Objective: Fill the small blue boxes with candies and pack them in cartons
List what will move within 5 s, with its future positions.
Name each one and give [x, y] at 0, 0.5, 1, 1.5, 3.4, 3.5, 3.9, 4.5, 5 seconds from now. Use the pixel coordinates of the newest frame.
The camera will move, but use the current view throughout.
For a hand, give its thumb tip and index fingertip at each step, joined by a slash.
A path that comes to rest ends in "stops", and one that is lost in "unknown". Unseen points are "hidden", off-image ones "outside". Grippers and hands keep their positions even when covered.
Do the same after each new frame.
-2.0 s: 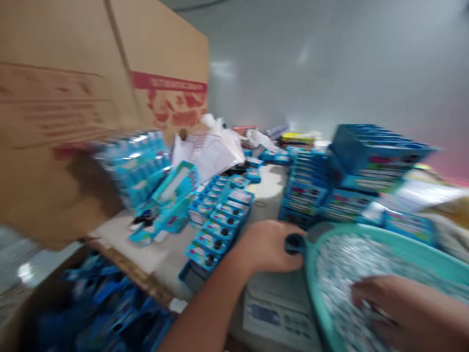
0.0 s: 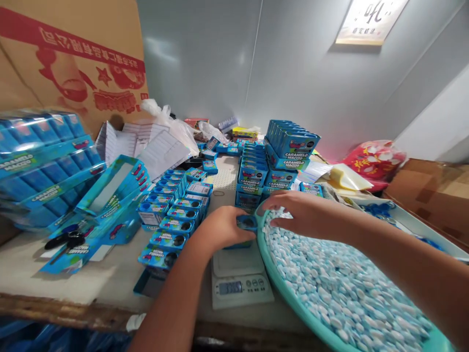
small blue candy box: [245, 226] [245, 226] [244, 225] [244, 226] [245, 226] [245, 225] [243, 228] [243, 228] [242, 241]
left hand: [255, 236]/[253, 223] [255, 235]/[252, 226] [255, 235]/[252, 223] [252, 235]/[251, 227] [255, 236]/[254, 221] [255, 237]/[253, 221] [246, 191]/[246, 192] [246, 192]/[246, 197] [241, 249]/[256, 224]
right hand: [269, 221]/[257, 213] [293, 247]/[285, 248] [277, 221]/[272, 228] [253, 219]/[245, 224] [280, 220]/[266, 221] [302, 232]/[290, 229] [288, 251]/[279, 243] [290, 255]/[279, 248] [290, 255]/[277, 247]

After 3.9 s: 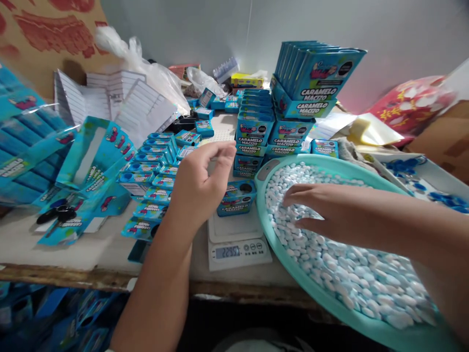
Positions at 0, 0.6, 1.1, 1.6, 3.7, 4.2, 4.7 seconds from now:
small blue candy box: [236, 197] [236, 197] [238, 211] [155, 271] [140, 248] [124, 266] [122, 247]
blue display tray filled with boxes: [155, 203] [155, 203] [155, 203] [155, 203] [164, 213] [155, 224] [159, 214]
left hand: [240, 149]/[241, 152] [241, 151]/[242, 159] [236, 221]/[254, 191] [144, 286]/[169, 258] [167, 242]/[113, 221] [161, 256]/[96, 241] [159, 250]/[117, 237]

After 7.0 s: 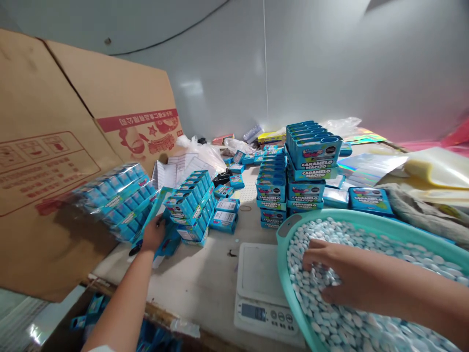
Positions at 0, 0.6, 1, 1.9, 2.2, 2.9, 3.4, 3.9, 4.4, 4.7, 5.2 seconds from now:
empty blue display tray: [156, 213] [125, 203] [188, 282] [212, 267] stops
small blue candy box: [224, 222] [224, 222] [224, 222] [232, 203] [259, 213] [336, 227] [354, 239] [359, 245] [361, 249] [357, 250] [353, 249]
handful of blue and white candies: hidden hidden hidden hidden hidden [362, 274] [433, 213] [401, 218] [400, 224] [390, 224] [391, 222]
left hand: [167, 218]/[164, 215] [144, 209]/[142, 214] [173, 314]/[175, 303] [229, 221]/[236, 204] [270, 216]/[248, 196] [359, 239]/[335, 213] [380, 256]/[361, 226] [383, 264]/[375, 233] [384, 267]/[375, 234] [379, 264]/[371, 240] [375, 260]/[376, 250]

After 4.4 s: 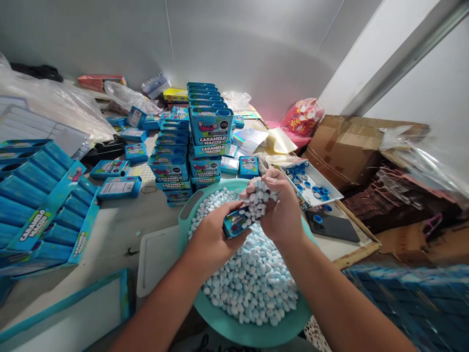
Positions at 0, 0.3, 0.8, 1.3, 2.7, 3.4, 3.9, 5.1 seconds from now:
handful of blue and white candies: [259, 199] [254, 202] [254, 201] [251, 207] hidden hidden hidden hidden
left hand: [249, 229]/[247, 204] [247, 228]/[244, 212] [245, 227]/[246, 220] [244, 225]/[244, 208] [242, 224]/[244, 204] [240, 225]/[244, 204] [241, 224]/[243, 203] [242, 227]/[247, 212]
right hand: [264, 179]/[267, 181] [263, 183]/[265, 184] [263, 183]/[264, 191] [272, 173]/[260, 193] [264, 194]/[252, 184] [250, 248]/[250, 226] [268, 203]/[264, 213] [261, 227]/[247, 223]

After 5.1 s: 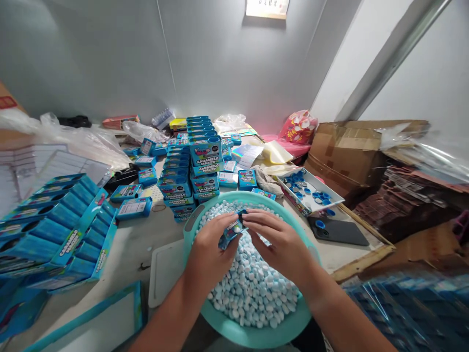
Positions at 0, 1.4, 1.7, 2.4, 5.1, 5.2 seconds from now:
small blue candy box: [232, 232] [162, 255] stops
small blue candy box: [264, 194] hidden [255, 231] [229, 222] [211, 217] [212, 212]
left hand: [237, 233]/[240, 219] [160, 263]/[143, 237] [212, 263]/[193, 216] [240, 232]/[225, 217] [225, 228]/[210, 207] [223, 224]/[211, 204]

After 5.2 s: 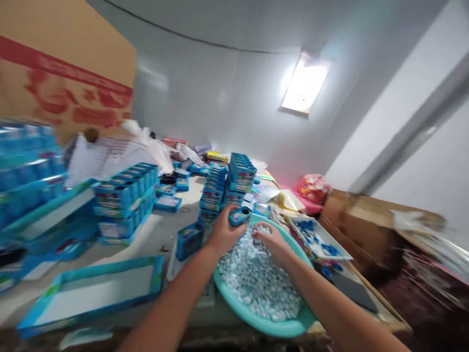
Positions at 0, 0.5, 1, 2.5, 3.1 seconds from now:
small blue candy box: [240, 216] [253, 232] [249, 231] [251, 232] [250, 228]
handful of blue and white candies: hidden [270, 212] [264, 219] [261, 222] hidden
left hand: [248, 227]/[240, 210] [258, 243]/[257, 229] [260, 239]/[258, 224] [253, 237]/[257, 227] [252, 234]/[257, 224]

